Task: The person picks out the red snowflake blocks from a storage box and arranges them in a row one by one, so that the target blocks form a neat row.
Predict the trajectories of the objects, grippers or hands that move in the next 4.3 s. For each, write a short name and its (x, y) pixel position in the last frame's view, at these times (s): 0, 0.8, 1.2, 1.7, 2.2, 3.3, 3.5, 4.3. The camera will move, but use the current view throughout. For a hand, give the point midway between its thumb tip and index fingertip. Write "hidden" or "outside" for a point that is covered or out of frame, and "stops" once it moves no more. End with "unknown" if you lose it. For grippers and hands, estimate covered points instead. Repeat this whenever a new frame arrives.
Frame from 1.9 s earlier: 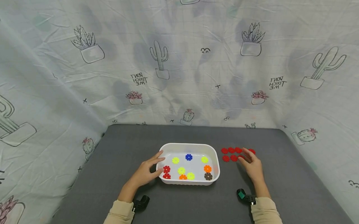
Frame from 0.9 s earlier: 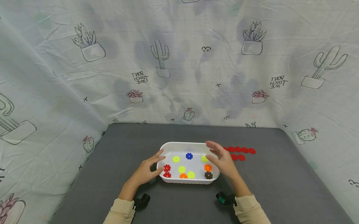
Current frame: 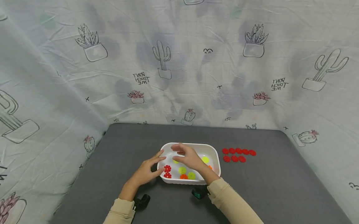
red snowflake block: (167, 169) (167, 169) (167, 169) (167, 168) (168, 168) (170, 163) (173, 162) (212, 148)
right hand: (170, 153) (164, 166) (164, 168) (164, 169) (164, 170) (167, 165) (170, 163) (210, 150)

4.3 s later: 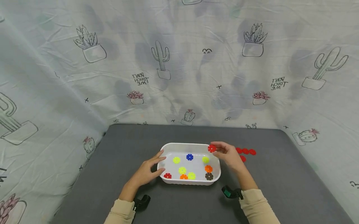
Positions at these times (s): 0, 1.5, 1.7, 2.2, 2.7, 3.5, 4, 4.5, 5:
red snowflake block: (212, 148) (251, 157) stops
right hand: (210, 149) (251, 156) (251, 157) (251, 158) (250, 156) (238, 149) (213, 149) (182, 156) (167, 165)

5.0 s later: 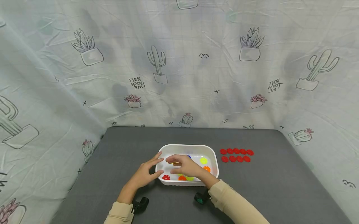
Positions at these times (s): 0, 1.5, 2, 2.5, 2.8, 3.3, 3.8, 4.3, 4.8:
red snowflake block: (166, 177) (166, 176) (167, 176) (169, 174) (175, 170) (195, 163) (224, 158) (254, 157) (255, 158)
right hand: (166, 167) (162, 179) (162, 178) (166, 177) (172, 172) (193, 164) (224, 158) (253, 157) (255, 159)

